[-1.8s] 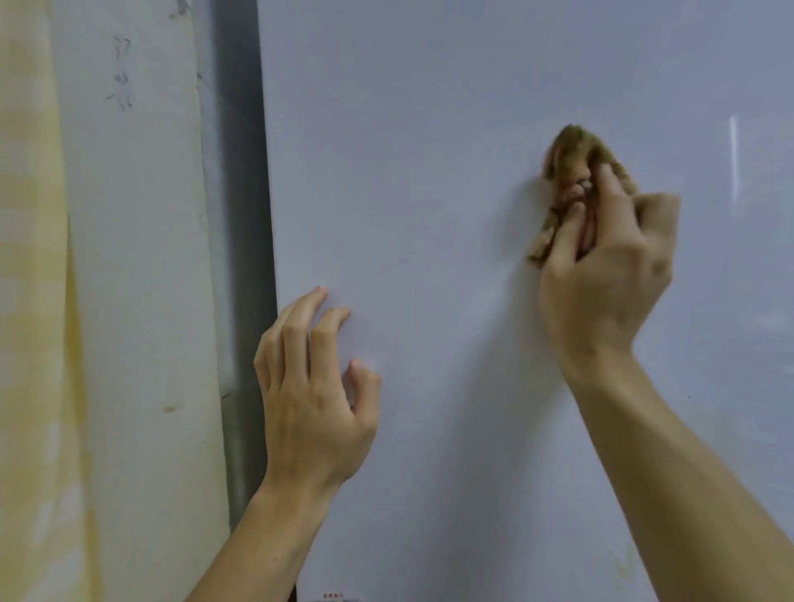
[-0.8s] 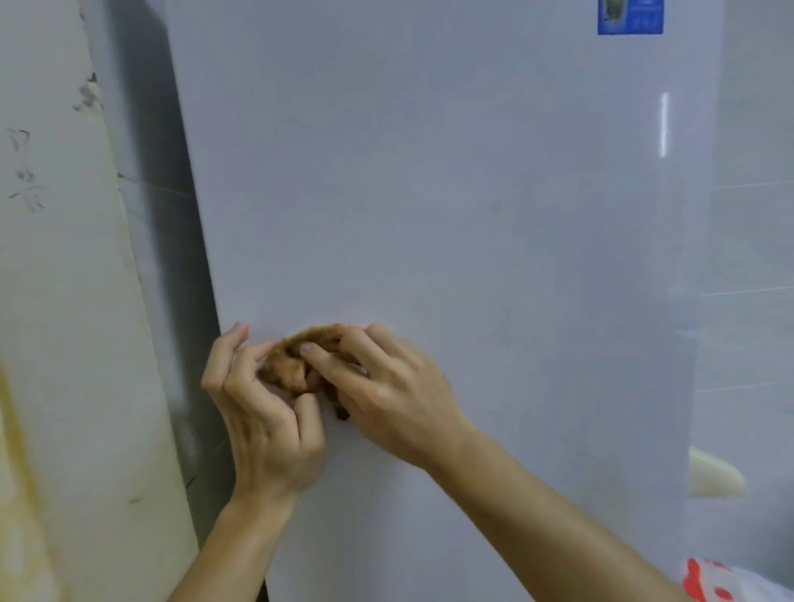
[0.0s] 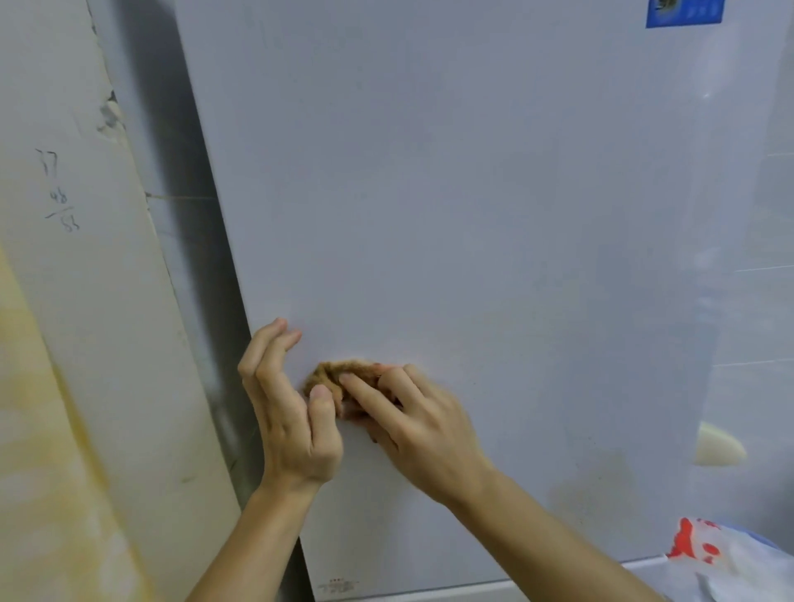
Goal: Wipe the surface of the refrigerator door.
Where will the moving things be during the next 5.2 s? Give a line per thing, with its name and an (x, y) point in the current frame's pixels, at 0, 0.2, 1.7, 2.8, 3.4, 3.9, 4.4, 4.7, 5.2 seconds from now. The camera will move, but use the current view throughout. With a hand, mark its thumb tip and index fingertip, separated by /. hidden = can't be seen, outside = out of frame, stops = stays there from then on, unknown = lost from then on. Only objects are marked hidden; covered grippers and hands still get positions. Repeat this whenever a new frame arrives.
pink floral cleaning cloth: (345, 385) (367, 356) (419, 457) (395, 455) (360, 378) (341, 282) (366, 366) (464, 280) (512, 399)
left hand: (318, 382)/(297, 329) (351, 366)/(344, 337) (382, 450)/(390, 411) (350, 382)/(323, 377) (326, 351)/(318, 345) (233, 305)/(237, 292) (242, 299)/(238, 277) (304, 322)/(289, 279) (375, 333)/(348, 280)
right hand: (369, 391)/(354, 369) (385, 371)/(389, 334) (478, 367)/(476, 396) (434, 407)/(464, 356) (376, 380)/(405, 347) (272, 315)/(289, 253) (305, 390)/(299, 338) (412, 301)/(428, 248) (481, 432)/(477, 384)

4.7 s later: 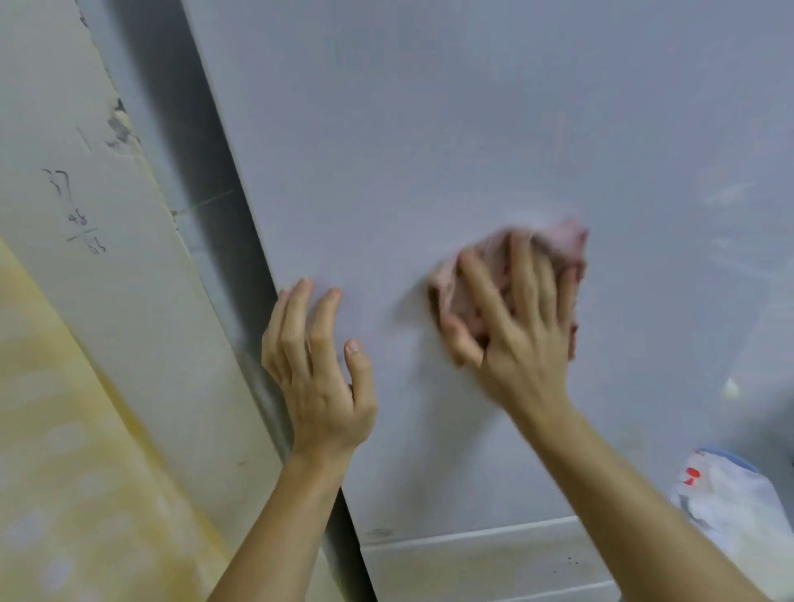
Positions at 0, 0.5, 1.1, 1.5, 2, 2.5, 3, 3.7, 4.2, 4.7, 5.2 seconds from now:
pink floral cleaning cloth: (509, 285) (545, 387) (624, 406) (717, 247) (676, 333) (716, 279) (687, 367) (685, 367) (660, 389) (602, 421) (541, 461)
left hand: (347, 334)/(329, 290) (416, 338)/(388, 288) (447, 334)/(425, 280) (446, 335)/(426, 281) (446, 335)/(425, 281) (444, 339)/(426, 282) (459, 354)/(446, 302) (509, 422)/(507, 385) (521, 438)/(511, 394) (510, 452)/(500, 405) (482, 464)/(472, 421)
right hand: (452, 305)/(471, 252) (512, 416)/(512, 376) (582, 420)/(592, 377) (737, 193)/(764, 136) (651, 338)/(707, 290) (723, 269)/(767, 232) (634, 382)/(710, 352) (686, 375)/(708, 346) (641, 406)/(673, 359) (597, 439)/(601, 401) (541, 473)/(535, 451)

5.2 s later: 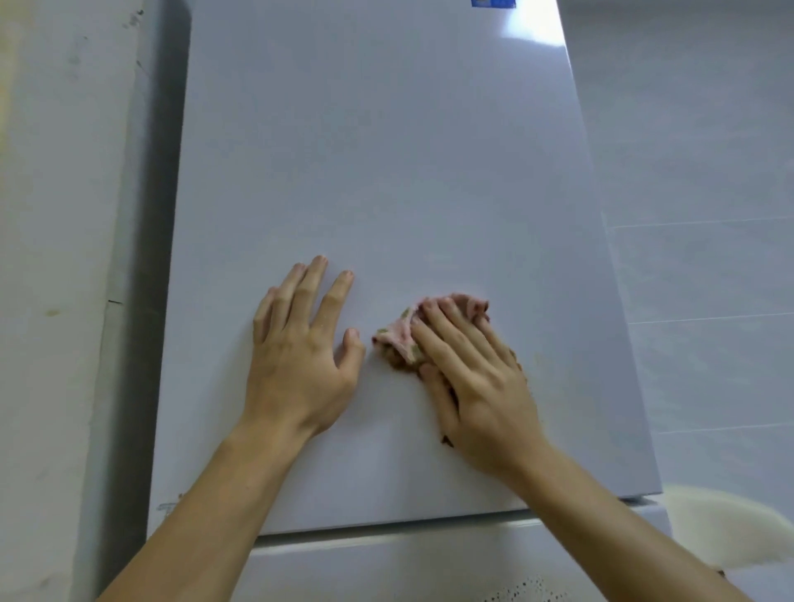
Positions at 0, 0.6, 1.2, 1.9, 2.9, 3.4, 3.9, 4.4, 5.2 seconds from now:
pink floral cleaning cloth: (428, 335) (427, 407) (448, 332) (455, 408) (588, 307) (606, 413) (579, 433) (487, 393) (361, 425)
left hand: (352, 329)/(342, 271) (347, 364)/(331, 297) (363, 368)/(347, 296) (375, 372)/(369, 306) (466, 390)/(450, 317) (464, 400)/(451, 335) (398, 407)/(393, 344) (313, 428)/(311, 361) (303, 433)/(301, 359)
right hand: (431, 358)/(418, 318) (427, 427)/(405, 390) (450, 343)/(438, 310) (460, 416)/(436, 383) (593, 298)/(582, 266) (610, 416)/(609, 374) (563, 446)/(565, 392) (486, 403)/(497, 358) (400, 453)/(362, 405)

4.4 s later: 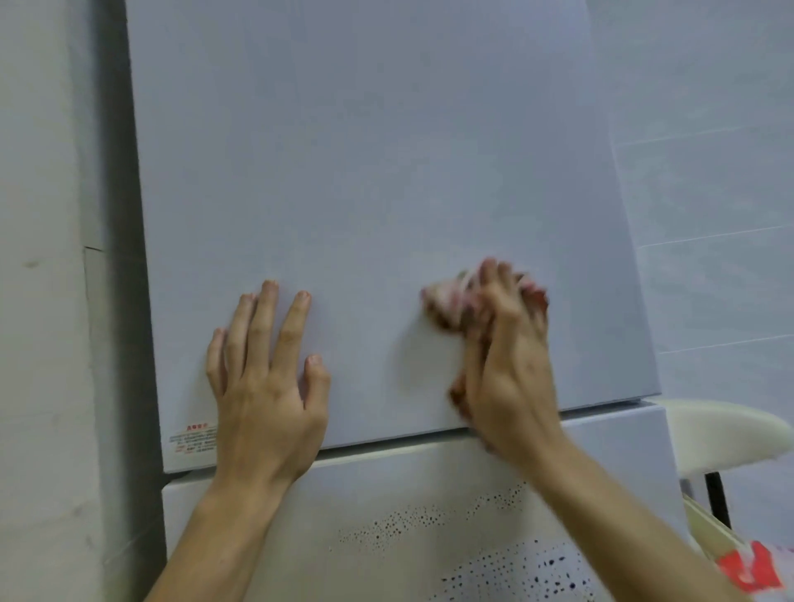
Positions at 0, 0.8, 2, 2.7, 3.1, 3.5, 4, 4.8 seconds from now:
pink floral cleaning cloth: (481, 310) (356, 350) (223, 392) (355, 334) (478, 337) (589, 354) (251, 429) (179, 420)
left hand: (308, 356)/(298, 291) (299, 362)/(288, 291) (134, 368)/(140, 319) (192, 375)/(179, 323) (258, 384)/(207, 332) (228, 392)/(204, 334) (151, 397)/(137, 339) (107, 414)/(73, 351)
right hand: (481, 320)/(491, 275) (397, 373)/(355, 331) (207, 442)/(173, 400) (363, 379)/(342, 320) (499, 379)/(480, 311) (572, 384)/(604, 328) (252, 479)/(213, 430) (213, 439)/(166, 408)

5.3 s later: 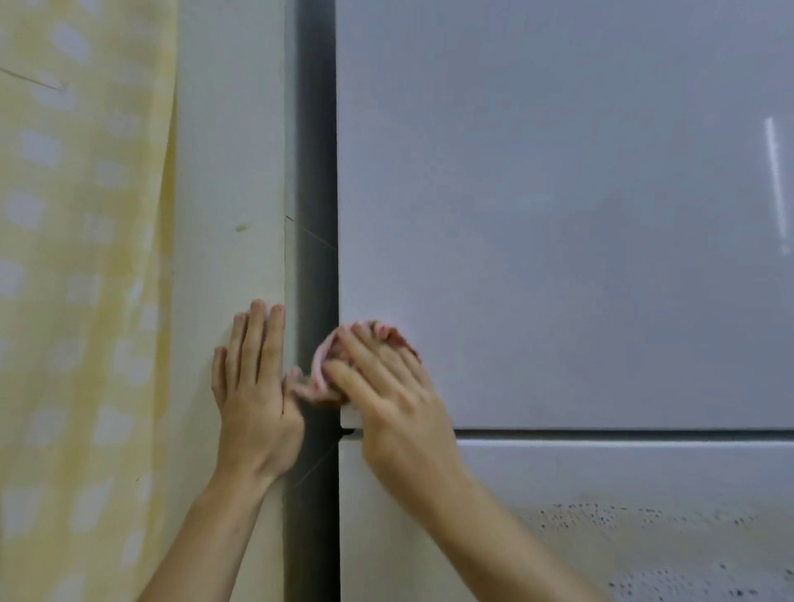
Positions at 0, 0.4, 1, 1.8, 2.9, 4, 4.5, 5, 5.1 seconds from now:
pink floral cleaning cloth: (350, 362) (423, 388) (538, 273) (508, 558) outside outside outside outside outside
left hand: (289, 370)/(271, 308) (336, 382)/(338, 342) (358, 381)/(338, 326) (474, 488)/(495, 489) outside (473, 592)/outside outside outside outside
right hand: (371, 394)/(334, 356) (462, 413)/(428, 360) (549, 296)/(532, 258) (500, 589)/(525, 468) outside outside outside outside outside

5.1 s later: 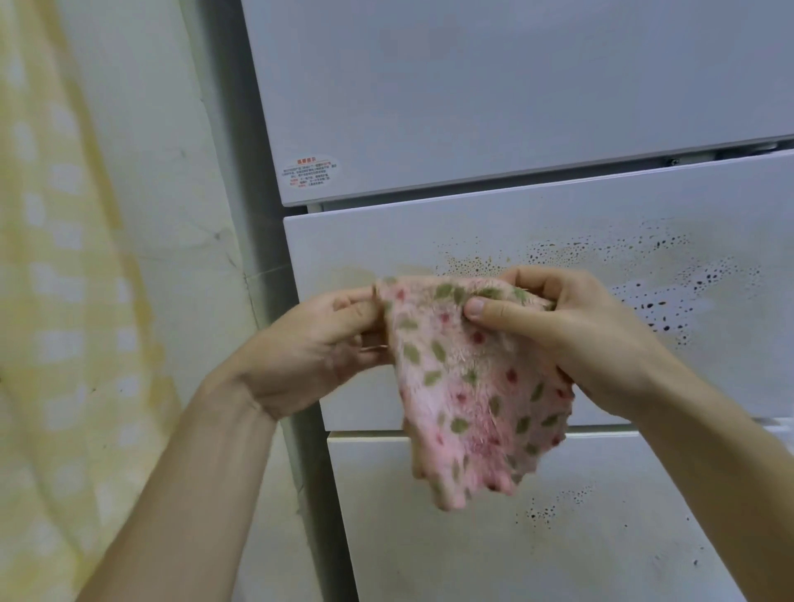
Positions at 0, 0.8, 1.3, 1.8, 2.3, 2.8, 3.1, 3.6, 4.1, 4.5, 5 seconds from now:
pink floral cleaning cloth: (474, 382) (427, 389) (517, 307) (488, 312) (490, 232) (662, 172) (731, 180) (533, 166) (346, 243) (327, 267) (347, 380)
left hand: (400, 308)/(431, 313) (424, 295)/(449, 300) (538, 221)/(568, 238) (455, 261)/(483, 258) (468, 227)/(469, 209) (647, 147)/(647, 132) (505, 168)/(524, 148) (319, 228)/(318, 205) (261, 269)/(228, 216) (254, 277)/(216, 226) (247, 283)/(223, 233)
right hand: (469, 309)/(475, 320) (453, 341)/(430, 270) (521, 254)/(544, 233) (494, 278)/(547, 232) (484, 257)/(524, 200) (648, 199)/(688, 152) (724, 160)/outside (495, 185)/(527, 120) (326, 263)/(326, 205) (319, 281)/(311, 229) (337, 399)/(330, 353)

